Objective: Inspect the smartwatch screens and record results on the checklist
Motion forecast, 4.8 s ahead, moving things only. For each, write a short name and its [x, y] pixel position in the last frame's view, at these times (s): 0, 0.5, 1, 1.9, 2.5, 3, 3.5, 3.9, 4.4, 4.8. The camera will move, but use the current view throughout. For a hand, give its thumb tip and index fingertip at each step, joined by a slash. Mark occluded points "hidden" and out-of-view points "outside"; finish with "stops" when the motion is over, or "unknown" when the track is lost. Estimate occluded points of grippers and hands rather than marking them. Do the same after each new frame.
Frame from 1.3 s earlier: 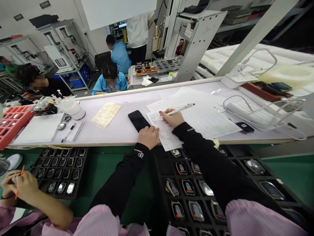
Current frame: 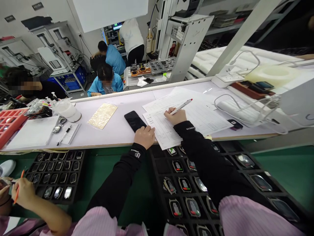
white pen with red tip: [181, 107] [184, 105] [250, 154] [227, 157] [221, 156] [243, 193] [306, 229] outside outside outside
smartwatch with dark screen: hidden hidden hidden hidden [203, 145] [212, 177] [233, 194] [257, 214] outside outside
left hand: [153, 132]/[153, 129] [152, 131]/[153, 129] [149, 130]/[154, 127] [217, 142]/[203, 146] [204, 140]/[200, 144] [222, 184]/[204, 165] [234, 195]/[224, 177] [266, 213]/[258, 200] outside outside
right hand: [166, 113]/[172, 116] [168, 111]/[174, 115] [244, 128]/[224, 127] [220, 142]/[216, 141] [213, 142]/[212, 144] [227, 174]/[228, 178] [270, 198]/[265, 195] outside outside outside

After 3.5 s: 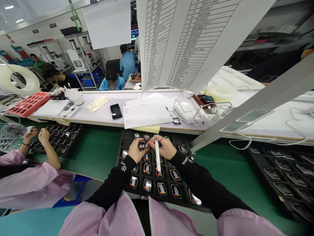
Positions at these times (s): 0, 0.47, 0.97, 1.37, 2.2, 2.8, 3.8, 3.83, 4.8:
white pen with red tip: [158, 156] [184, 173] [196, 185] [193, 183] [209, 144] [226, 105] [231, 131] [229, 129] hidden
printed code table sheet: [184, 36] [184, 36] [184, 36] [184, 36] [184, 36] [184, 36] outside outside [178, 8]
smartwatch with dark screen: [142, 146] [139, 147] [145, 145] [151, 147] [141, 180] [133, 181] [119, 150] [116, 146] hidden
left hand: [147, 150]/[144, 140] [143, 147]/[142, 141] [151, 147]/[147, 137] [157, 153]/[155, 138] [152, 186]/[144, 172] [142, 184]/[137, 174] [129, 144]/[129, 147] [127, 138]/[127, 141] unknown
right hand: [149, 143]/[151, 144] [170, 153]/[173, 157] [177, 160]/[180, 163] [174, 159]/[178, 163] unknown

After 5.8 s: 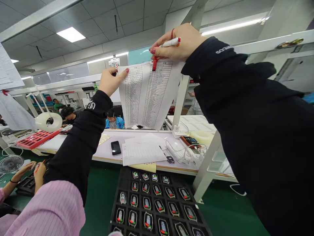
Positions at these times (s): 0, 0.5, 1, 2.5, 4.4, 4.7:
white pen with red tip: [167, 44] [191, 46] [182, 137] [225, 156] [182, 152] [166, 141]
printed code table sheet: [148, 95] [148, 96] [153, 97] [156, 105] hidden [154, 104]
smartwatch with dark screen: [114, 73] [107, 78] hidden hidden hidden hidden
left hand: [130, 69]/[122, 78] [122, 72]/[117, 80] [127, 128]/[125, 131] [125, 133]/[124, 136] unknown
right hand: [151, 53]/[154, 52] [175, 39]/[168, 41] [164, 129]/[166, 131] [191, 135]/[191, 131] [170, 146]/[165, 144] [159, 142]/[159, 141]

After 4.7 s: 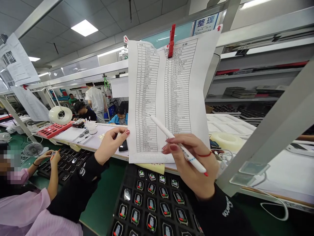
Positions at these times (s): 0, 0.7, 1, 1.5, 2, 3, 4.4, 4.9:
white pen with red tip: [178, 144] [162, 138] [167, 144] [169, 140] [163, 135] [169, 165] [133, 141] [133, 141]
left hand: [130, 130]/[128, 135] [131, 131]/[130, 136] [130, 130]/[128, 135] [131, 130]/[128, 135] [131, 130]/[128, 136] [124, 144]/[123, 147] [127, 148]/[126, 144] [126, 148]/[126, 144]
right hand: [168, 144]/[168, 144] [163, 144]/[157, 141] [167, 148]/[160, 147] [168, 147]/[161, 144] [165, 145]/[156, 141] [159, 162]/[161, 162] [124, 141]/[127, 145] [125, 142]/[127, 145]

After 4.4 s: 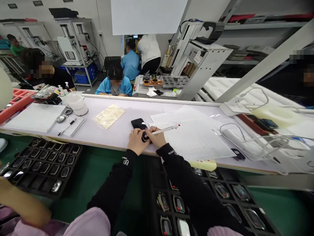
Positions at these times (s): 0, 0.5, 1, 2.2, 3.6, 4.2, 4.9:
white pen with red tip: [165, 129] [165, 129] [165, 134] [243, 163] [196, 150] [149, 166] [172, 129]
paper checklist form: [192, 140] [192, 140] [192, 140] [192, 140] [192, 135] [178, 140] [162, 135]
smartwatch with dark screen: [145, 136] [145, 136] [146, 135] [243, 161] hidden hidden hidden
left hand: [149, 139]/[145, 132] [149, 139]/[146, 131] [150, 138]/[146, 131] [161, 192]/[167, 190] outside outside outside
right hand: [145, 129]/[152, 135] [146, 130]/[152, 136] [147, 124]/[149, 128] [240, 158]/[246, 160] [211, 142]/[216, 149] [153, 158]/[160, 159] [183, 138]/[175, 129]

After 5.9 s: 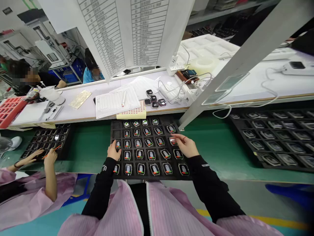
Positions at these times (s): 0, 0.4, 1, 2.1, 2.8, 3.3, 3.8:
smartwatch with lit test screen: [155, 121] [155, 121] [155, 121] [153, 132] [157, 141] [167, 148] [173, 150]
smartwatch with lit test screen: [127, 124] [127, 124] [127, 124] hidden [138, 140] [155, 149] [160, 150]
left hand: [120, 150]/[115, 140] [123, 151]/[115, 141] [118, 142]/[118, 135] unknown
right hand: [176, 138]/[171, 136] [165, 124]/[161, 122] [152, 119]/[154, 120] [152, 124]/[151, 131] [157, 138]/[153, 137] [164, 149]/[160, 142] [171, 150]/[167, 144]

